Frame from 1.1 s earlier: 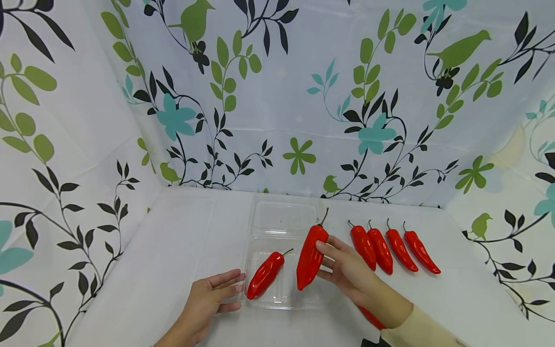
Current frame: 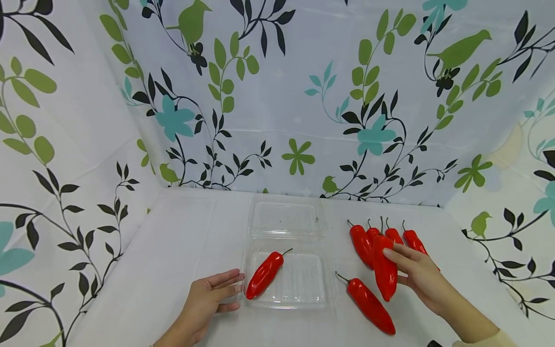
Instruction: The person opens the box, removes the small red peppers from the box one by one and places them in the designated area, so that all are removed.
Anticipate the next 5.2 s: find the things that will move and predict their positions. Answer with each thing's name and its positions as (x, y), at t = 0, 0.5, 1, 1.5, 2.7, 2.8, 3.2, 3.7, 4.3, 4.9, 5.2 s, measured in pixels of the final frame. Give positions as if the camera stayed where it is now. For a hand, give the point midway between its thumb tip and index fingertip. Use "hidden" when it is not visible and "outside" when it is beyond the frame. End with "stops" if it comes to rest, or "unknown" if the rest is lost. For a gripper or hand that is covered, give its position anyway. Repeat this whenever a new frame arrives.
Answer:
red pepper: (385, 267) (400, 289) (402, 299) stops
right hand: (381, 246) (393, 267) (393, 278) (393, 280) (397, 274) (398, 269) (389, 247) (362, 219) (318, 227) (289, 248) (280, 251)

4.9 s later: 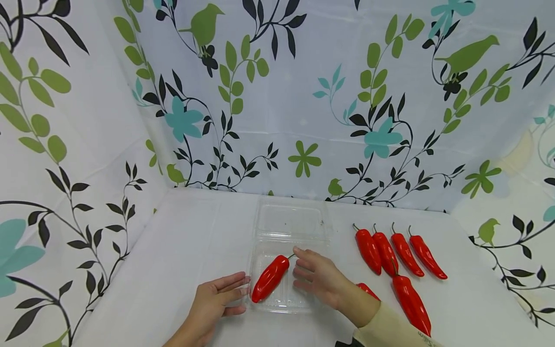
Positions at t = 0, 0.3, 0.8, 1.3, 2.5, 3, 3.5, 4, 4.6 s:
red pepper: (271, 279) (271, 279) (271, 279) (270, 279) (267, 278) (266, 278) (273, 274) (292, 277) (330, 274)
right hand: (295, 250) (287, 252) (280, 253) (277, 260) (267, 264) (266, 263) (273, 259) (291, 257) (328, 250)

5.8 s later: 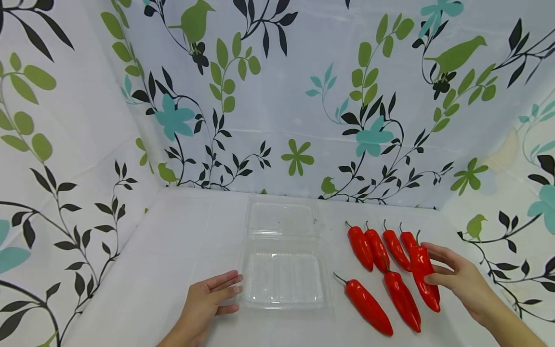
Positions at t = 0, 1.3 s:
red pepper: (424, 277) (430, 304)
right hand: (416, 257) (417, 287)

